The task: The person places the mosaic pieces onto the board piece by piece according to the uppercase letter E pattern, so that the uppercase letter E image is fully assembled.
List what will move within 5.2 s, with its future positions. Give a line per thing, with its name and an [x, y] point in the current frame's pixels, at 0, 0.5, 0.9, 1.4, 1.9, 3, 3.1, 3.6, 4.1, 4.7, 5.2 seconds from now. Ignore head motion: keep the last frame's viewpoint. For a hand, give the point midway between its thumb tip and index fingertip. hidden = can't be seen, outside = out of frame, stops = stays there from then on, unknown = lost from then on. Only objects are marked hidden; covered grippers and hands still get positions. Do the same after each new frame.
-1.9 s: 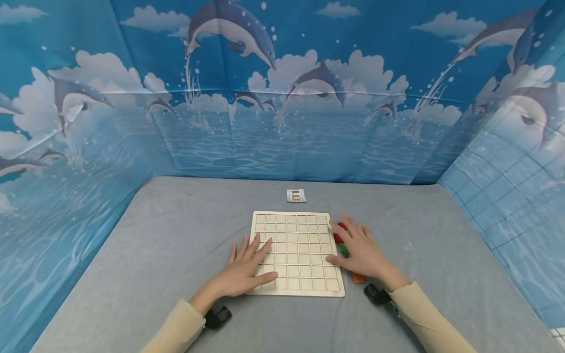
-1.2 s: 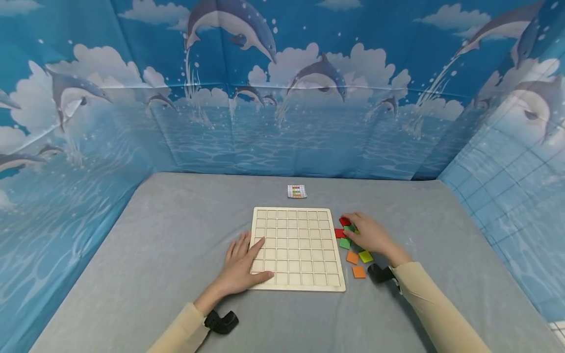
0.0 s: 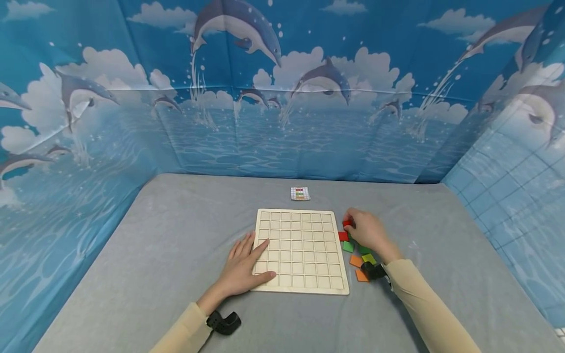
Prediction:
red square tile: [348, 224] [334, 221] [303, 226] [287, 224] stops
right hand: [354, 226] [337, 224] [310, 225] [296, 223] [295, 223] [312, 243] [317, 243] [343, 239] [348, 237] [349, 235] [350, 232]

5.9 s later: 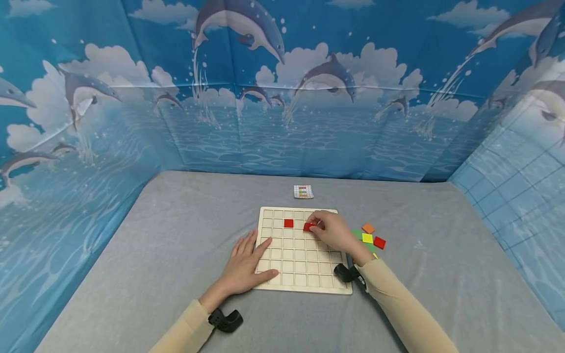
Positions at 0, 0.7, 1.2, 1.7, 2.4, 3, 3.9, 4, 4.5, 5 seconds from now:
red square tile: [380, 242] [380, 242] [380, 242] [380, 242] [380, 241] [380, 241] [382, 242] [382, 242] [366, 230] [327, 226]
right hand: [317, 228] [308, 221] [310, 222] [312, 226] [357, 232] [381, 244] [390, 243] [391, 242] [375, 229] [337, 227]

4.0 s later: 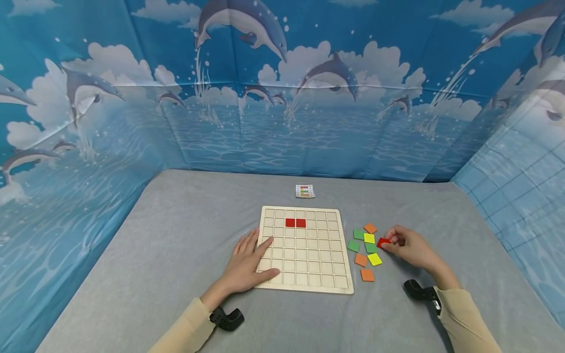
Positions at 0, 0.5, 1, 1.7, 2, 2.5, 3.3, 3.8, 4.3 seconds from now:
red square tile: [384, 242] [369, 230] [329, 226] [311, 222] stops
right hand: [393, 243] [377, 229] [339, 226] [321, 221] [320, 222] [321, 224] [363, 235] [379, 241] [379, 242]

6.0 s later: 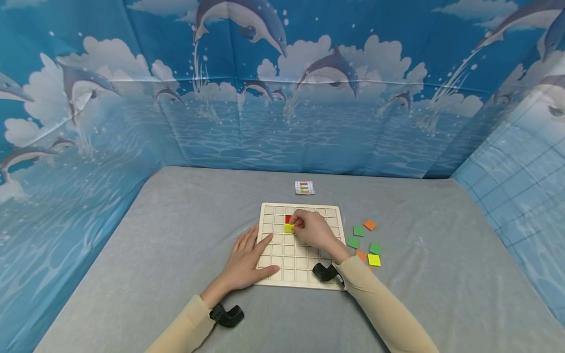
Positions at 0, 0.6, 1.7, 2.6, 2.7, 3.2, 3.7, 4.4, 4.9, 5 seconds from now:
green square tile: [358, 231] [358, 231] [358, 231] [360, 231] [360, 231] [335, 228] [294, 236] [289, 238] stops
right hand: [301, 227] [301, 227] [350, 228] [366, 232] [366, 232] [343, 230] [305, 235] [300, 237] [302, 245] [305, 245]

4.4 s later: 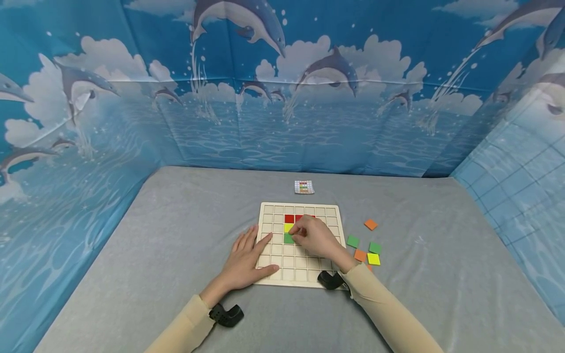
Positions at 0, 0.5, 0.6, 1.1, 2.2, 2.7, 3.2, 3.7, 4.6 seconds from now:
green square tile: [353, 241] [353, 241] [353, 241] hidden [339, 233] [303, 238] stops
right hand: [300, 237] [302, 245] [305, 245] [353, 236] [344, 233] [314, 238] [311, 239] [312, 245] [372, 244]

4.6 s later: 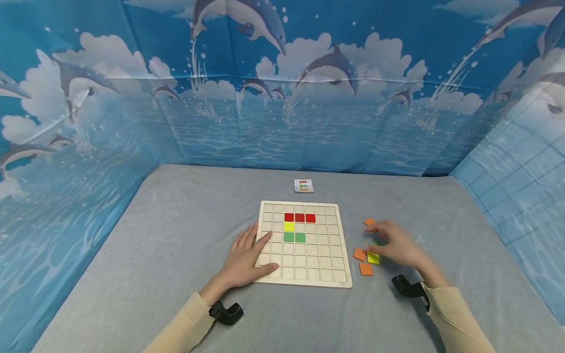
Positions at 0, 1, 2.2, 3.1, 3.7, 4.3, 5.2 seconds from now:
green square tile: hidden [372, 246] [311, 238] [311, 238] [311, 238] [311, 238] hidden
yellow square tile: [373, 258] [373, 258] [373, 258] [373, 258] [372, 257] [375, 256] [305, 244]
right hand: [372, 242] [373, 247] [320, 237] [337, 245] [374, 258] [378, 259] [313, 244]

